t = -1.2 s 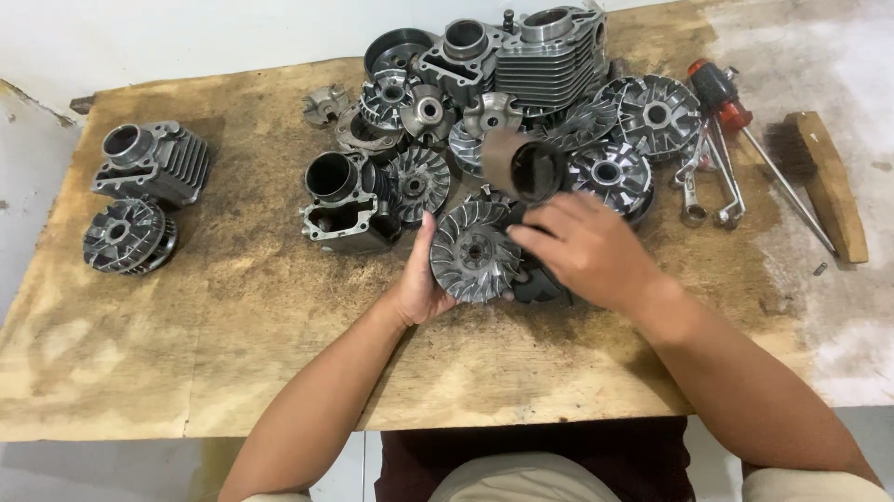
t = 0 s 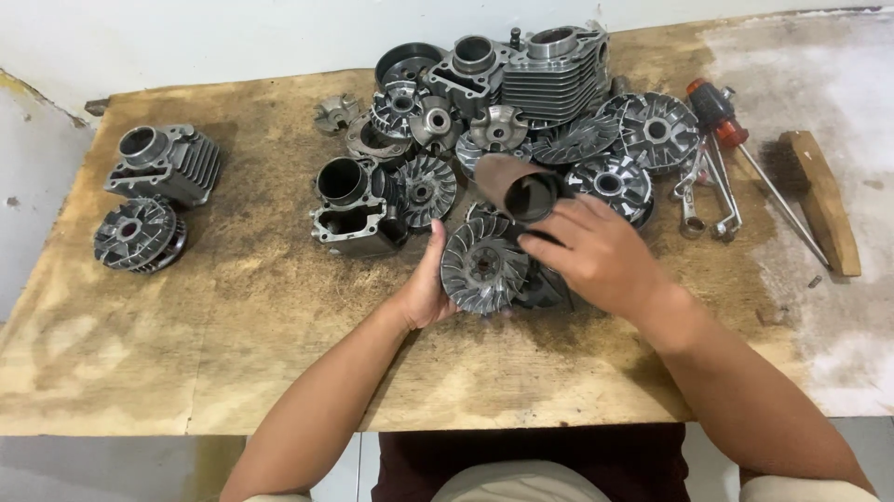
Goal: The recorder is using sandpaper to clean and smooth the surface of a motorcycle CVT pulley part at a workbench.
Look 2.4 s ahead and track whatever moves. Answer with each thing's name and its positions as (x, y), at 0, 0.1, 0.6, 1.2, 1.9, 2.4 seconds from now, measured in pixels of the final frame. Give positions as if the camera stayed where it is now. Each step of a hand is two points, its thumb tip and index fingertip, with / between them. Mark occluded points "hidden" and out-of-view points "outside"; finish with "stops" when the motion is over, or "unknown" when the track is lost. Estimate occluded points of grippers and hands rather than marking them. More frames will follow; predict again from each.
finned metal CVT pulley face: (485, 264) (484, 270) (475, 241) (461, 254) (422, 221) (437, 222)
brown sandpaper roll: (518, 187) (501, 209) (547, 165) (487, 214) (503, 191) (488, 186)
left hand: (429, 216)/(485, 224) (433, 217)/(487, 228) (420, 205)/(487, 211) (410, 205)/(485, 210) (355, 209)/(400, 190) (368, 219)/(401, 193)
right hand: (538, 237)/(523, 236) (531, 248)/(513, 251) (538, 233)/(524, 226) (499, 256)/(491, 251) (511, 235)/(500, 232) (523, 236)/(498, 215)

